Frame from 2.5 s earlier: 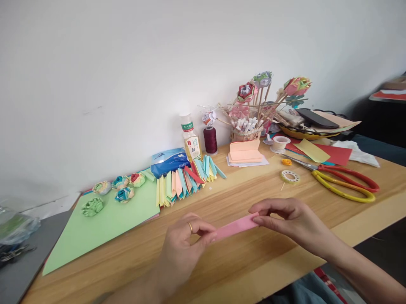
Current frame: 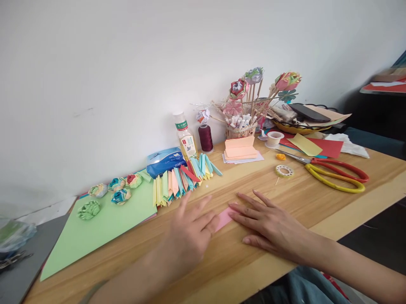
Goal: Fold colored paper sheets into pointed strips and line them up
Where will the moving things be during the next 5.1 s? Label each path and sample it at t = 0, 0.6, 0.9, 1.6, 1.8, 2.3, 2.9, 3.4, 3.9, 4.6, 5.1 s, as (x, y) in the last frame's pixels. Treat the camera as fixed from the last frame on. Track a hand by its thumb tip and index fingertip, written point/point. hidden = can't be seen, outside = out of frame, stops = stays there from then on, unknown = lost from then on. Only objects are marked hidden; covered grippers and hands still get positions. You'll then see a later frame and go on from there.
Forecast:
pink paper sheet: (224, 219) (223, 219) (224, 212) (221, 217) (217, 216) (231, 209) (227, 209) (226, 209) (234, 216) (238, 237) (236, 239)
left hand: (206, 226)/(222, 220) (190, 248)/(206, 234) (191, 233)/(208, 232) (214, 225)/(221, 221) (214, 224)/(218, 219) (219, 228)/(224, 227) (217, 240)/(223, 233) (221, 236)/(227, 229) (214, 233)/(220, 224) (208, 225)/(219, 219) (212, 226)/(221, 216)
right hand: (243, 240)/(227, 213) (242, 228)/(229, 213) (237, 211)/(236, 217) (234, 219)/(231, 222) (237, 230)/(224, 231) (230, 229)/(231, 232) (233, 220)/(235, 228) (232, 220)/(234, 226) (236, 247)/(227, 240) (229, 207)/(227, 210) (228, 215)/(225, 219)

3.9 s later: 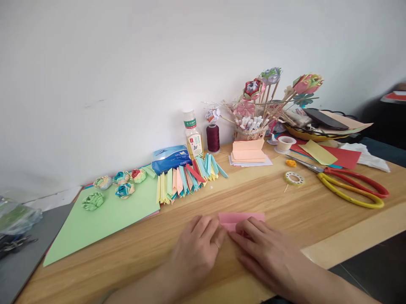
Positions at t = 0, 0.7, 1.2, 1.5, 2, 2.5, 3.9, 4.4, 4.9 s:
pink paper sheet: (240, 221) (243, 243) (241, 246) (241, 248) (241, 248) (241, 246) (223, 214) stops
left hand: (218, 238)/(225, 229) (213, 228)/(224, 223) (216, 230)/(227, 220) (218, 231)/(225, 223) (219, 228)/(228, 224) (217, 229)/(229, 222) (222, 240)/(225, 241) (223, 241)/(228, 234) (223, 237)/(225, 238)
right hand: (241, 254)/(231, 246) (234, 212)/(233, 214) (234, 220)/(230, 223) (235, 224)/(230, 227) (237, 223)/(230, 226) (266, 248)/(256, 256) (232, 221)/(234, 228) (232, 220)/(235, 227) (235, 219)/(235, 223)

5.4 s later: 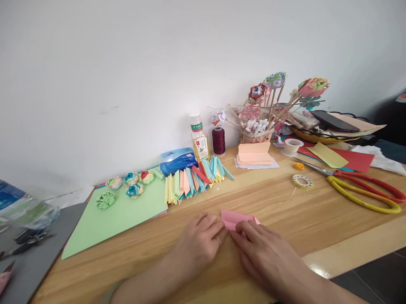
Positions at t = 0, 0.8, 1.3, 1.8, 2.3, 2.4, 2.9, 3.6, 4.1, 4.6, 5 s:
pink paper sheet: (238, 220) (240, 233) (240, 235) (240, 234) (238, 237) (238, 236) (233, 229) (230, 218) (231, 211) (231, 208) (229, 206)
left hand: (224, 232)/(228, 228) (219, 223)/(227, 219) (220, 223)/(230, 217) (214, 224)/(228, 221) (220, 232)/(219, 238) (220, 231)/(219, 238) (226, 237)/(224, 237) (218, 221)/(221, 226) (225, 225)/(224, 220) (221, 217)/(224, 219) (219, 210)/(221, 215)
right hand: (244, 245)/(233, 242) (236, 212)/(232, 216) (236, 219)/(233, 221) (250, 215)/(242, 223) (266, 232)/(257, 230) (267, 237)/(257, 233) (253, 232)/(247, 235) (250, 220)/(245, 224) (247, 205)/(247, 213) (245, 206)/(246, 212) (242, 202)/(242, 208)

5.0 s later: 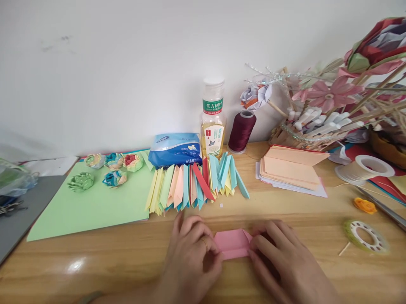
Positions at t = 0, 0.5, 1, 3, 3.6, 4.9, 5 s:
pink paper sheet: (232, 244) (233, 243) (233, 243) (249, 255) (248, 257) (246, 246) (246, 244)
left hand: (215, 246)/(216, 257) (215, 243)/(216, 253) (215, 247)/(217, 254) (243, 246)/(247, 237) (233, 261)/(232, 263) (232, 254)/(234, 258) (232, 252)/(234, 257)
right hand: (254, 247)/(252, 256) (253, 246)/(249, 251) (254, 246)/(247, 246) (281, 297)/(243, 282) (282, 264)/(258, 249) (272, 247)/(264, 252) (271, 246)/(264, 252)

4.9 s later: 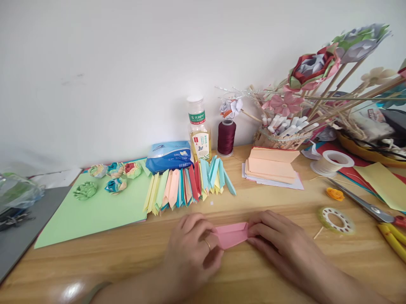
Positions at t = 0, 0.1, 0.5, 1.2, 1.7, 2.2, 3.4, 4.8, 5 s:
left hand: (219, 242)/(220, 245) (219, 240)/(220, 244) (217, 233)/(218, 240) (218, 230)/(223, 233) (215, 249)/(229, 239) (216, 250)/(227, 238) (195, 250)/(206, 244) (213, 223)/(216, 226) (211, 223)/(217, 226)
right hand: (254, 234)/(248, 239) (253, 233)/(248, 240) (250, 227)/(249, 237) (255, 236)/(237, 232) (264, 261)/(237, 240) (267, 260)/(243, 239) outside/(230, 233) (243, 218)/(243, 226) (247, 219)/(246, 225)

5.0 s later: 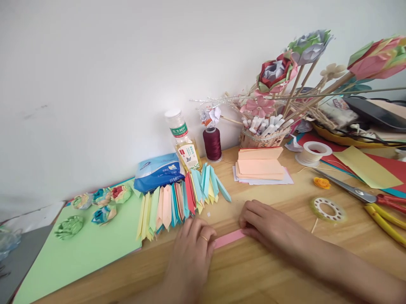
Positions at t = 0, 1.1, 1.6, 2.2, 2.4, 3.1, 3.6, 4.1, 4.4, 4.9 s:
pink paper sheet: (228, 238) (207, 257) (210, 258) (223, 267) (230, 271) (170, 208) (177, 198) (173, 208) (169, 214) (169, 214)
peach paper sheet: (260, 167) (260, 167) (260, 167) (260, 167) (260, 167) (260, 167) (257, 165) (255, 173) (227, 255) (254, 302)
left hand: (210, 237)/(216, 240) (212, 253)/(216, 252) (214, 258)/(219, 255) (214, 263)/(217, 255) (215, 269)/(218, 257) (167, 208)/(172, 205) (170, 208)/(180, 205) (182, 217)/(191, 204) (227, 276)/(229, 263) outside
right hand: (245, 225)/(245, 232) (213, 262)/(219, 272) (219, 264)/(229, 270) (238, 282)/(236, 264) (248, 283)/(244, 263) (284, 188)/(278, 188) (257, 184)/(256, 173) (257, 188)/(252, 188) (234, 269)/(233, 272) outside

